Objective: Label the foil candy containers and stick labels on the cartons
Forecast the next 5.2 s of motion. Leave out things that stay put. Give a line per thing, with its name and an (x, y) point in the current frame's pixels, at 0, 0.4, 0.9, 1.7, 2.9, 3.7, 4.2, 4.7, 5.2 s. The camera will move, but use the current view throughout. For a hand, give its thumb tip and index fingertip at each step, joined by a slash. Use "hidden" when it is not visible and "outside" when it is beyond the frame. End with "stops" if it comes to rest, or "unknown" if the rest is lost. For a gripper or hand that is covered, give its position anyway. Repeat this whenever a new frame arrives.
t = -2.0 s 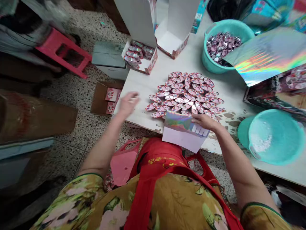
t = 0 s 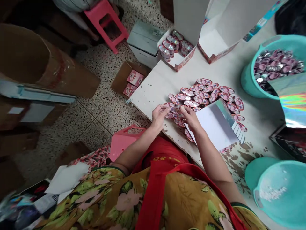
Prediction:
holographic label sheet: (218, 126) (218, 126) (218, 126) (207, 130) (213, 128) (213, 128) (207, 128) (210, 136) (216, 127)
left hand: (172, 108)/(167, 109) (163, 107)/(162, 108) (163, 106)/(161, 105) (202, 112)/(205, 108) (172, 105)/(170, 106) (170, 95)/(169, 96) (203, 107)/(205, 104) (222, 124)/(223, 125) (196, 97)/(192, 97)

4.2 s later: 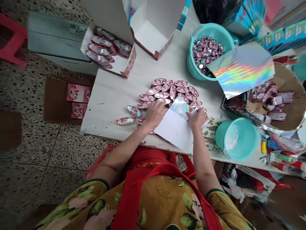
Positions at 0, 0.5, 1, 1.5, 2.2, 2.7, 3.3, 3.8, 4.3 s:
holographic label sheet: (178, 124) (183, 130) (185, 120) (185, 120) (179, 125) (184, 123) (187, 118) (187, 118) (189, 127)
holographic label strip: hidden hidden (161, 105) (146, 104) stops
holographic label strip: hidden hidden hidden hidden hidden hidden (154, 102) (148, 97) (148, 97)
left hand: (167, 107)/(168, 103) (188, 114)/(189, 115) (156, 103)/(152, 104) (141, 104)/(141, 105) (170, 103)/(170, 102) (187, 114)/(187, 115) (148, 101)/(146, 103) (139, 96)/(136, 94) (188, 105)/(189, 104)
right hand: (189, 112)/(196, 111) (192, 110)/(191, 111) (168, 102)/(167, 101) (152, 103)/(154, 107) (193, 111)/(197, 111) (196, 108)/(195, 109) (158, 103)/(160, 105) (158, 97)/(160, 98) (195, 110)/(197, 111)

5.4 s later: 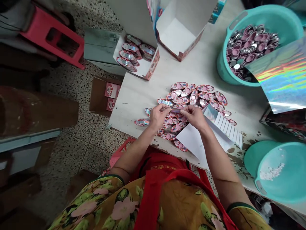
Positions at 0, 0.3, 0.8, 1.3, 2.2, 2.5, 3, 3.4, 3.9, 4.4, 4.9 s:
holographic label sheet: (210, 135) (210, 135) (210, 135) (211, 139) (208, 137) (207, 139) (207, 139) (207, 139) (210, 137) (209, 139) (217, 135)
holographic label strip: (175, 110) (173, 97) (173, 95) (173, 95) (173, 95) (173, 95) hidden hidden hidden hidden hidden
left hand: (170, 108)/(169, 109) (166, 97)/(166, 98) (165, 97)/(165, 98) (210, 115)/(215, 111) (204, 110)/(202, 110) (191, 101)/(187, 101) (172, 86)/(172, 88) (168, 84)/(170, 86) (195, 99)/(196, 96) (211, 118)/(213, 114) (207, 103)/(204, 103)
right hand: (180, 110)/(183, 114) (180, 97)/(181, 99) (194, 89)/(196, 88) (218, 119)/(219, 117) (224, 113)/(224, 108) (198, 106)/(197, 107) (185, 86)/(186, 88) (191, 85)/(191, 87) (222, 109)/(224, 108) (220, 116)/(217, 117) (224, 106)/(221, 103)

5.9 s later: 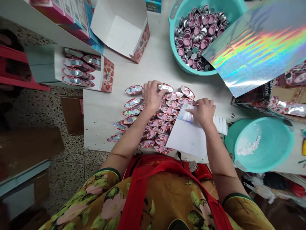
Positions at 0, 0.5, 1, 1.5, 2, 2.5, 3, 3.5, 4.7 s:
holographic label sheet: (192, 130) (193, 136) (192, 132) (193, 131) (193, 131) (194, 135) outside outside (196, 220)
holographic label strip: hidden hidden hidden (161, 108) (150, 94) (150, 97) (150, 97) (150, 97) hidden
left hand: (167, 90)/(163, 87) (187, 110)/(189, 106) (183, 119)/(184, 120) (156, 107)/(155, 108) (143, 94)/(141, 95) (155, 113)/(154, 114) (152, 126)/(167, 127) (159, 193)/(161, 169) (177, 206)/(176, 193)
right hand: (189, 104)/(194, 103) (191, 110)/(192, 110) (195, 107)/(195, 109) (164, 106)/(168, 109) (157, 94)/(158, 95) (205, 121)/(213, 116) outside outside/(191, 229) (214, 200)/(214, 190)

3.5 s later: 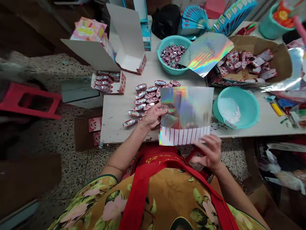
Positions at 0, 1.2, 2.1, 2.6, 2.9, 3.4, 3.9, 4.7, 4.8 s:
holographic label sheet: (186, 116) (206, 154) (177, 163) (166, 138) (162, 131) (175, 132) (159, 134) (159, 130) (158, 130)
left hand: (169, 110)/(169, 106) (188, 149)/(184, 141) (162, 154)/(163, 154) (155, 132)/(155, 133) (151, 127)/(152, 128) (163, 130)/(164, 131) (146, 132)/(147, 133) (155, 123)/(156, 124) (155, 124)/(157, 125)
right hand: (193, 150)/(197, 138) (218, 148)/(216, 144) (187, 147)/(185, 147) (181, 127)/(179, 126) (175, 120)/(175, 120) (189, 124)/(190, 124) (170, 122)/(171, 122) (168, 120)/(164, 117) (165, 121)/(164, 118)

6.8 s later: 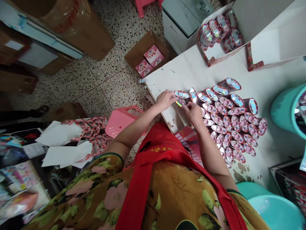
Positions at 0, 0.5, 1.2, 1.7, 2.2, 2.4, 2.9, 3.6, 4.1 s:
holographic label sheet: (191, 142) (191, 142) (191, 142) (196, 148) (195, 145) (195, 145) (195, 145) (194, 147) (201, 147)
oval foil candy container: (180, 102) (181, 102) (175, 98) stops
holographic label strip: hidden hidden hidden hidden (186, 122) (186, 114) (189, 107) stops
left hand: (175, 99)/(174, 100) (176, 97)/(174, 98) (183, 115)/(182, 112) (184, 137)/(186, 137) (182, 120)/(179, 121) (181, 112)/(180, 113) (182, 102)/(179, 103) (178, 134)/(176, 136) (186, 131)/(182, 131)
right hand: (183, 107)/(184, 110) (186, 106)/(189, 108) (193, 121)/(195, 119) (194, 133)/(192, 136) (190, 123)/(189, 125) (191, 116)/(192, 119) (197, 107)/(198, 110) (194, 133)/(193, 135) (195, 130)/(191, 124)

